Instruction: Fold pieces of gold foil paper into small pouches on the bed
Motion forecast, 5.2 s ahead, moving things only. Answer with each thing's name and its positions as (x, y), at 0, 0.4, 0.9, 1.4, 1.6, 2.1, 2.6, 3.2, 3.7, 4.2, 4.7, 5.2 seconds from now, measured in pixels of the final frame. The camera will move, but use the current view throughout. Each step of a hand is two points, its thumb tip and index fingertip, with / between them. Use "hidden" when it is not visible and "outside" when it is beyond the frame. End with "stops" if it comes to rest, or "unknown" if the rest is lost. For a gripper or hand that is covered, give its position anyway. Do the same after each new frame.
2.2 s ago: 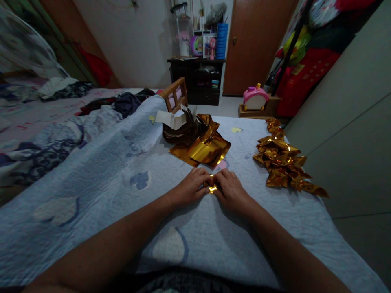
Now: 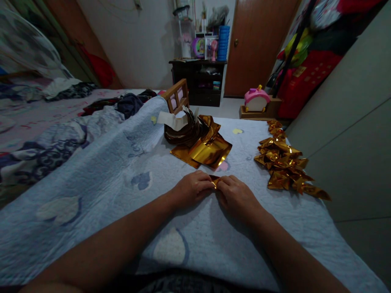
left hand: (213, 190)/(216, 190) (216, 192)/(216, 189) (212, 192)/(215, 189) (215, 192)/(217, 192) (216, 192)/(217, 192) (215, 189)/(213, 192) (216, 188)/(211, 191) (212, 187)/(208, 190) (214, 185)/(216, 186) (212, 184)/(213, 185) (212, 183)/(215, 184) (213, 181)/(206, 179)
right hand: (219, 191)/(214, 190) (217, 190)/(215, 191) (223, 190)/(219, 192) (228, 193)/(224, 196) (231, 195)/(227, 197) (228, 192)/(229, 197) (228, 189)/(229, 194) (230, 190)/(229, 192) (226, 187)/(225, 187) (226, 183)/(225, 186) (225, 182)/(222, 186) (225, 183)/(228, 181)

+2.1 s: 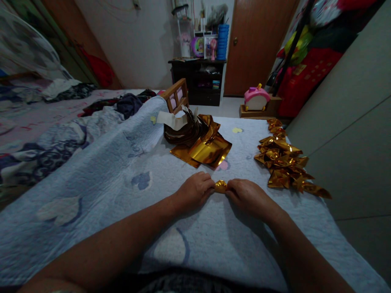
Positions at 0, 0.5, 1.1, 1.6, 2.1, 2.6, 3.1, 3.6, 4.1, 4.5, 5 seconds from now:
small folded gold foil pouch: (221, 186) (221, 186) (219, 181) (218, 178) (219, 176) (217, 175) (217, 176) (221, 182) (222, 184) (219, 179) (217, 178)
left hand: (215, 188)/(213, 192) (216, 188)/(212, 190) (212, 187)/(208, 189) (214, 184)/(216, 185) (212, 183)/(213, 184) (212, 182)/(214, 183) (213, 181)/(206, 178) (217, 186)/(213, 188) (215, 188)/(210, 198) (214, 185)/(212, 193) (211, 181)/(209, 190)
right hand: (229, 191)/(229, 196) (228, 188)/(229, 193) (231, 189)/(229, 191) (226, 186)/(225, 186) (226, 182)/(225, 186) (225, 181)/(222, 185) (225, 182)/(228, 180) (218, 189)/(219, 188) (218, 187)/(218, 192) (223, 184)/(228, 191) (227, 184)/(229, 191)

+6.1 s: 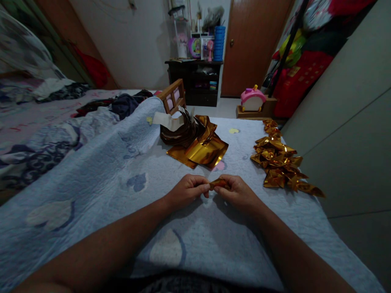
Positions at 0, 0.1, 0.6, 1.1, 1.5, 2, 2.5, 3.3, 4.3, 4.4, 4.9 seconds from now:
small folded gold foil pouch: (218, 185) (218, 184) (215, 178) (214, 176) (215, 179) (215, 181) (215, 183) stops
left hand: (212, 188)/(209, 197) (211, 187)/(208, 196) (208, 181)/(207, 187) (206, 178)/(203, 188) (210, 181)/(211, 181) (210, 181)/(210, 187) (209, 185)/(210, 183) (208, 186)/(209, 181) (212, 186)/(210, 181) (213, 187)/(210, 182) (211, 184)/(210, 181)
right hand: (215, 190)/(214, 192) (216, 189)/(218, 193) (224, 185)/(227, 188) (224, 180)/(221, 174) (219, 185)/(218, 183) (221, 183)/(217, 183) (223, 185)/(214, 182) (223, 184)/(218, 176) (218, 183)/(221, 182) (217, 183)/(220, 182) (216, 188)/(217, 184)

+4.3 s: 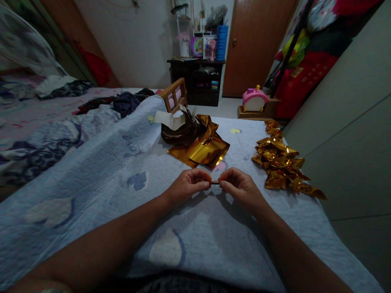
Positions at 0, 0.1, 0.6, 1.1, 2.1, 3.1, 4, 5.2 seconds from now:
left hand: (213, 186)/(211, 181) (213, 187)/(211, 182) (212, 184)/(211, 181) (207, 184)/(210, 179) (204, 191)/(216, 187) (209, 189)/(210, 187) (209, 189)/(210, 185) (208, 187)/(207, 186)
right hand: (219, 183)/(222, 182) (218, 183)/(221, 182) (217, 188)/(218, 184) (218, 187)/(218, 186) (218, 189)/(225, 189) (222, 194)/(219, 189) (219, 192)/(222, 189) (220, 192)/(222, 193)

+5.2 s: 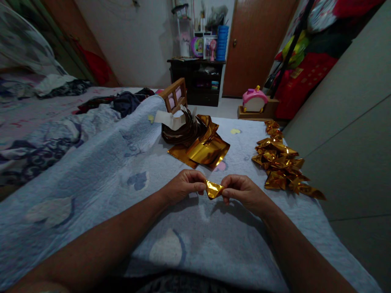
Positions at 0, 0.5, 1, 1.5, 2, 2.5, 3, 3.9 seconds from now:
small folded gold foil pouch: (214, 190) (214, 188) (213, 187) (218, 181) (220, 182) (265, 155) (285, 151) hidden
left hand: (208, 187)/(207, 187) (210, 186)/(208, 186) (208, 184)/(208, 180) (207, 186)/(212, 189) (205, 186)/(215, 181) (204, 183)/(214, 175) (204, 184)/(214, 179) (205, 177)/(210, 167)
right hand: (220, 192)/(223, 194) (221, 189)/(223, 189) (220, 189)/(223, 188) (225, 178)/(225, 177) (224, 177)/(229, 179) (265, 157)/(271, 157) (279, 157)/(282, 154) (235, 167)/(235, 166)

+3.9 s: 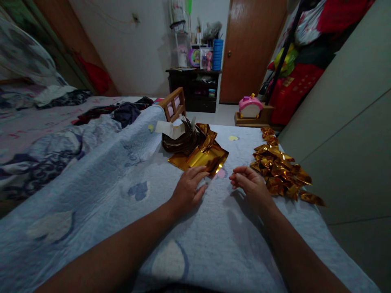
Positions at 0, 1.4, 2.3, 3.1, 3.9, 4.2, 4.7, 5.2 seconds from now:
gold foil sheet with white back: (206, 160) (208, 163) (210, 170) (216, 168) (225, 159) (223, 164) (210, 182) (210, 187)
left hand: (205, 185)/(210, 175) (199, 176)/(201, 168) (200, 181)/(206, 175) (199, 177)/(201, 178) (201, 182)/(206, 167) (196, 179)/(202, 165) (204, 177)/(203, 174) (206, 187)/(211, 186)
right hand: (234, 175)/(235, 173) (225, 183)/(223, 182) (224, 182)/(220, 184) (229, 176)/(232, 177) (241, 173)/(240, 172) (243, 176)/(237, 178) (225, 185)/(222, 185) (230, 185)/(223, 183)

